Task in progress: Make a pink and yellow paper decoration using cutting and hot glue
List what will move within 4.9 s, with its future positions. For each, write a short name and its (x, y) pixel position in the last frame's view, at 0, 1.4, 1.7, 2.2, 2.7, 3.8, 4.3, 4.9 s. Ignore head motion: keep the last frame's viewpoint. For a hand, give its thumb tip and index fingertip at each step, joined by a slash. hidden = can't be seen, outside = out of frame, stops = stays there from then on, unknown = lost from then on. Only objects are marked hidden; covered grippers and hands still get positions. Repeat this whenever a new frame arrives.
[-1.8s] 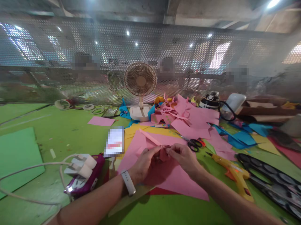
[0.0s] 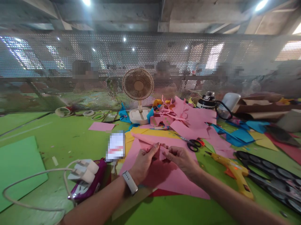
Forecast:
folded pink paper cutout: (155, 146) (159, 146) (169, 154) (159, 141) (157, 141) (160, 142) stops
left hand: (161, 144)/(163, 152) (169, 154)/(168, 154) (176, 173)/(173, 172) (152, 137)/(154, 138) (156, 140)/(157, 144) (160, 145)/(163, 149) (162, 145)/(165, 149) (165, 148)/(167, 150)
right hand: (164, 153)/(164, 159) (171, 149)/(175, 159) (172, 146)/(177, 152) (171, 145)/(171, 154) (177, 148)/(170, 139) (166, 154)/(168, 159) (168, 152)/(169, 158) (168, 153)/(172, 160)

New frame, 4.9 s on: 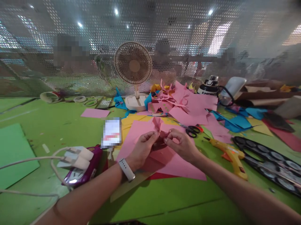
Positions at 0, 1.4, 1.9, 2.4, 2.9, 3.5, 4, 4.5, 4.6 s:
folded pink paper cutout: (160, 129) (159, 131) (161, 131) (159, 128) (157, 125) (158, 126) (156, 125) (161, 128) (166, 148)
left hand: (162, 134)/(164, 137) (161, 133)/(162, 135) (160, 133)/(161, 138) (161, 133)/(161, 137) (161, 134)/(162, 142) (164, 136)/(164, 145) (158, 132)/(161, 134) (156, 140)/(169, 139) (158, 148)/(171, 152)
right hand: (165, 139)/(169, 146) (162, 140)/(160, 144) (165, 139)/(161, 147) (168, 134)/(169, 146) (167, 135)/(170, 144) (168, 134)/(171, 144) (180, 126)/(174, 138) (174, 125)/(175, 134) (175, 125)/(172, 131)

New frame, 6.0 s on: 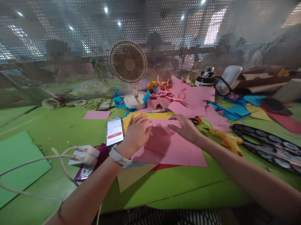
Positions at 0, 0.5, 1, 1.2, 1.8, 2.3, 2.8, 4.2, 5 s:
folded pink paper cutout: (160, 124) (157, 136) stops
yellow paper strip: hidden hidden hidden hidden hidden hidden hidden (162, 133) (172, 137)
large pink paper offcut: (184, 111) (184, 111) (184, 111) (184, 111) (182, 110) (176, 92) (179, 96) (181, 97) (181, 97)
left hand: (152, 128)/(152, 122) (184, 173)/(190, 158) (182, 173)/(190, 166) (185, 177)/(193, 170) (183, 182)/(193, 173) (184, 180)/(193, 174) (185, 183)/(193, 174) (163, 132)/(161, 126) (171, 144)/(171, 139)
right hand: (169, 125)/(169, 120) (168, 134)/(166, 123) (166, 138)/(163, 127) (168, 141)/(163, 128) (184, 116)/(182, 108) (179, 96)/(178, 94) (182, 99)/(179, 96) (168, 122)/(164, 127) (184, 124)/(185, 127)

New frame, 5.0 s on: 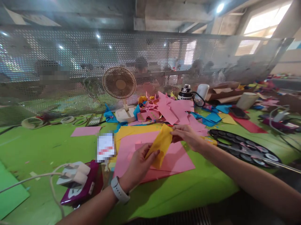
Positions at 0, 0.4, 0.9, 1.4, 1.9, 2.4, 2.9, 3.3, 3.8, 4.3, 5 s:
yellow paper strip: (160, 146) (164, 148) (164, 147) (162, 150) (161, 158) (163, 158) (163, 156) (163, 159) (157, 157) (156, 155) (155, 154)
left hand: (160, 151)/(160, 147) (161, 153)/(161, 156) (161, 150)/(163, 148) (159, 151)/(160, 154) (156, 157)/(153, 163) (154, 158)/(157, 158) (150, 162)/(158, 160) (157, 170)/(155, 168) (154, 166)/(154, 164) (150, 164)/(150, 164) (150, 158)/(148, 162)
right hand: (169, 133)/(171, 136) (177, 138)/(173, 139) (175, 136)/(173, 137) (175, 138)/(174, 139) (171, 147)/(170, 152) (172, 149)/(172, 152) (182, 158)/(174, 158) (179, 159)/(173, 161) (174, 157)/(168, 159) (171, 156)/(166, 158) (165, 158)/(166, 160)

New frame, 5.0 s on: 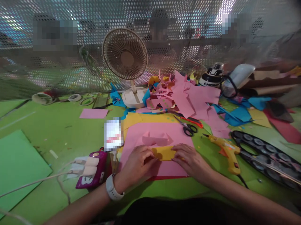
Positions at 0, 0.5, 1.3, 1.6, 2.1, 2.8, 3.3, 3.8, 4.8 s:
left hand: (159, 159)/(156, 160) (155, 158)/(150, 161) (160, 161)/(158, 160) (156, 158)/(155, 161) (154, 159)/(153, 161) (146, 154)/(144, 156) (168, 186)/(171, 158) (169, 192)/(171, 158) (168, 192)/(170, 159)
right hand: (174, 158)/(175, 160) (174, 156)/(176, 159) (173, 157)/(176, 159) (173, 157)/(176, 159) (174, 157)/(177, 159) (174, 157)/(178, 159) (174, 157)/(178, 159) (174, 156)/(178, 159) (177, 171)/(174, 153)

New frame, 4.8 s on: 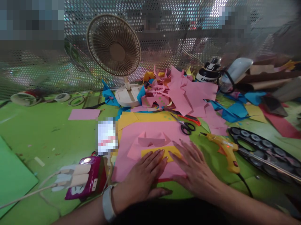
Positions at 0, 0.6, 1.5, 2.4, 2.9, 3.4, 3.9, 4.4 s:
yellow paper strip: (161, 154) (161, 154) (156, 149) (159, 143) (160, 141) (156, 144) stops
right hand: (175, 174)/(172, 154) (176, 184)/(170, 157) (159, 159)/(155, 145) (170, 165)/(167, 146) (168, 164)/(167, 143) (171, 167)/(163, 148) (170, 166)/(164, 148) (166, 168)/(163, 147)

